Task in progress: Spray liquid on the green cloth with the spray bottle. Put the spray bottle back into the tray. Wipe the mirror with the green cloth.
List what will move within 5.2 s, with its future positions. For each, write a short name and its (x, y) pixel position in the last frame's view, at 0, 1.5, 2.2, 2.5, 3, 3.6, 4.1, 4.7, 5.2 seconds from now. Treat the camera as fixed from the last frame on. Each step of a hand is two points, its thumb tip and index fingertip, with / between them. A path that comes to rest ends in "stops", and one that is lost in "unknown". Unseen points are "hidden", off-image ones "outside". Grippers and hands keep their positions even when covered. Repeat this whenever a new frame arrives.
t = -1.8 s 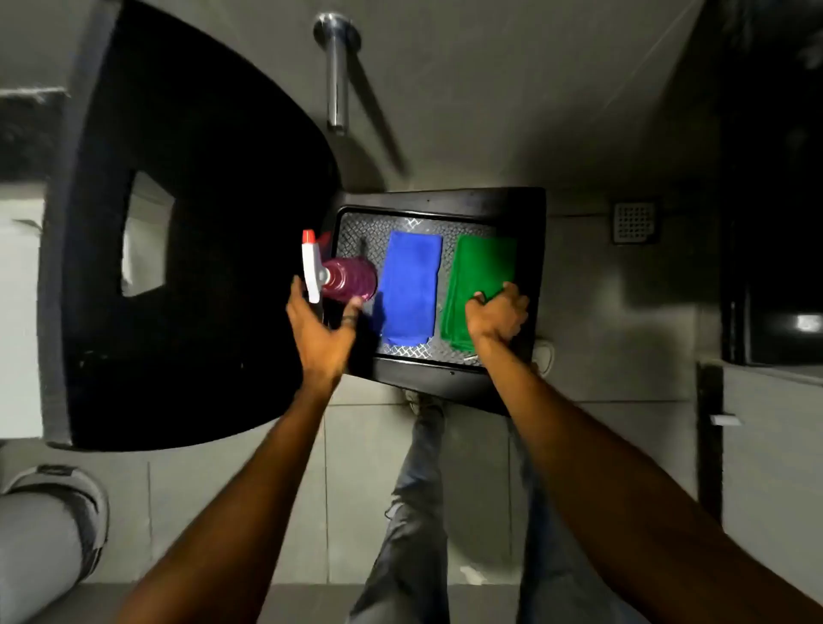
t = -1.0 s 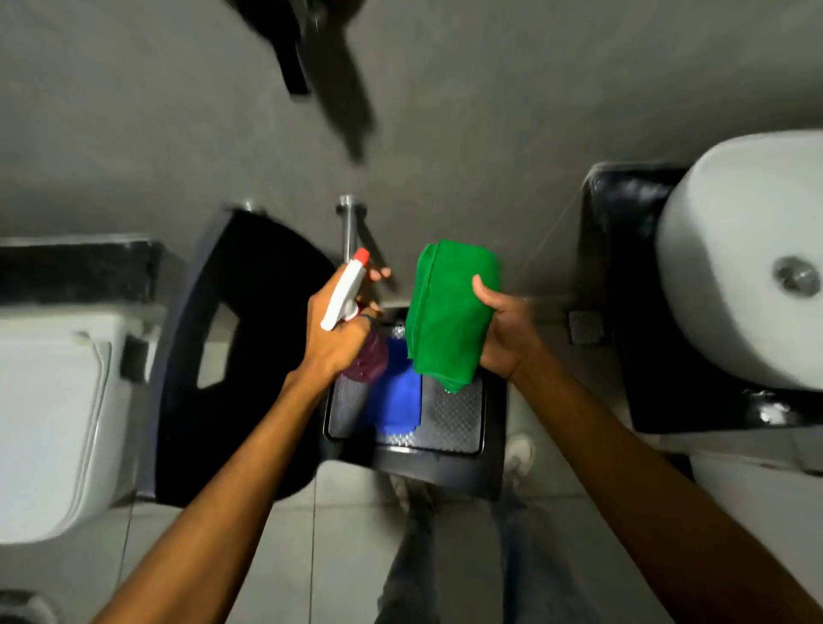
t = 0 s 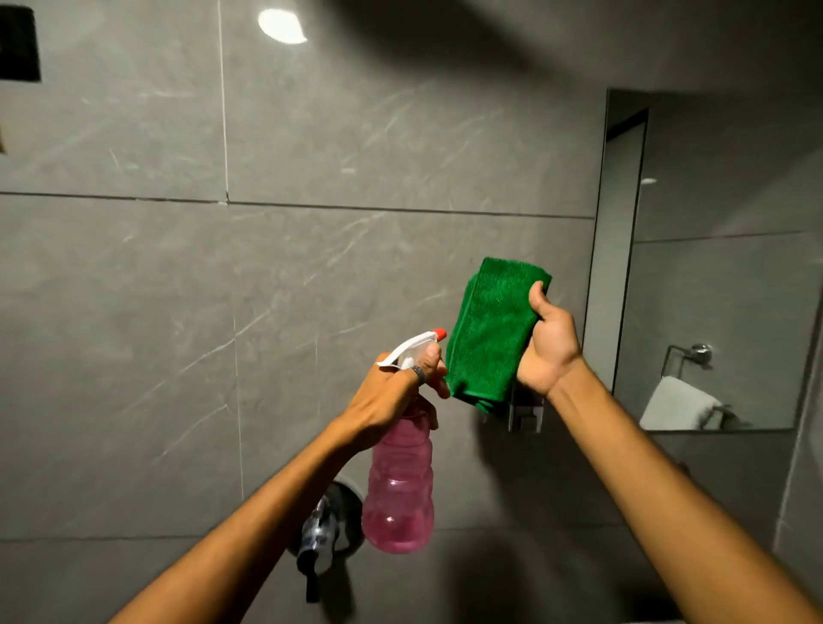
pink spray bottle: (401, 457) outside outside stops
green cloth: (495, 333) (455, 599) outside outside outside (675, 399) (627, 374) (773, 386) (623, 308)
left hand: (438, 343)/(447, 330) outside outside outside outside (591, 274)/(586, 234) (576, 268)/(575, 223) stops
right hand: (534, 285)/(483, 292) (483, 543)/(438, 550) outside outside outside/(589, 620) (708, 377)/(684, 366) (600, 375)/(609, 345) (787, 361)/(798, 352) (597, 294)/(612, 265)

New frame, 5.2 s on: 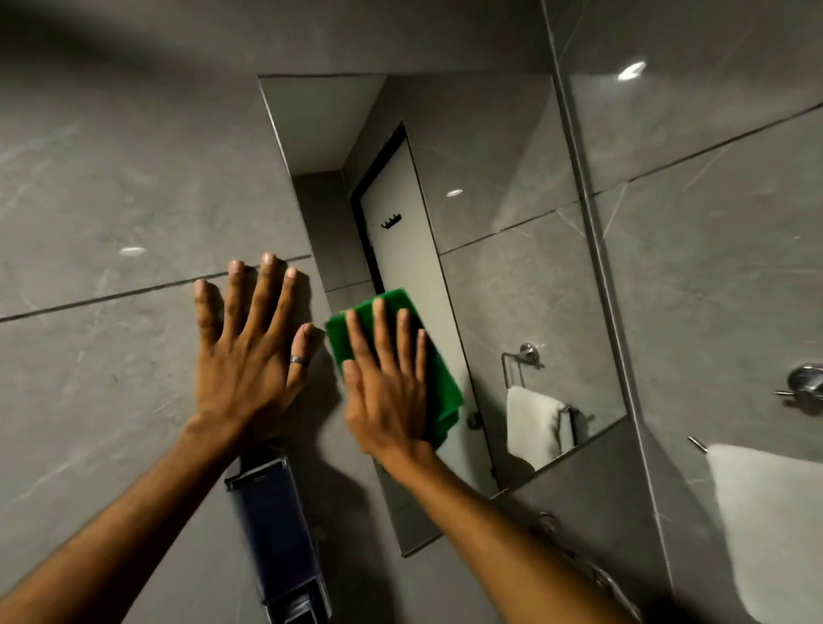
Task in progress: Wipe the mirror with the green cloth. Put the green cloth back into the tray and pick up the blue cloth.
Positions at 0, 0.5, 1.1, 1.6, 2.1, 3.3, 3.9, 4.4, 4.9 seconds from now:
green cloth: (392, 367) (495, 275) (440, 251) (356, 124) (551, 152) outside hidden outside outside
left hand: (308, 333)/(283, 270) (298, 284)/(275, 218) (301, 280)/(276, 215) (298, 280)/(257, 221) (296, 283)/(260, 219) outside unknown
right hand: (353, 358)/(360, 311) (468, 259)/(470, 218) (399, 232)/(410, 184) (302, 100)/(298, 55) (528, 106)/(557, 88) outside outside outside outside

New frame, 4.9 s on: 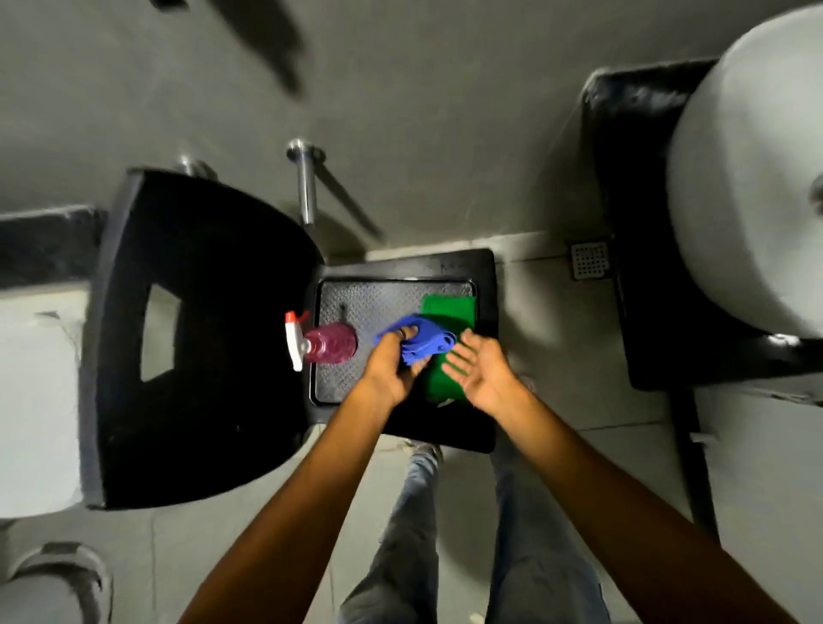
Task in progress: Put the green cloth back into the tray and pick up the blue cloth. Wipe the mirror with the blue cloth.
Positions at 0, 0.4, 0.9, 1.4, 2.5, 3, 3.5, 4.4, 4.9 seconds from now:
blue cloth: (418, 338) (701, 69) hidden hidden hidden hidden hidden hidden hidden
left hand: (416, 336)/(425, 332) outside/(496, 100) unknown
right hand: (465, 333)/(453, 332) (726, 58)/(651, 39) unknown

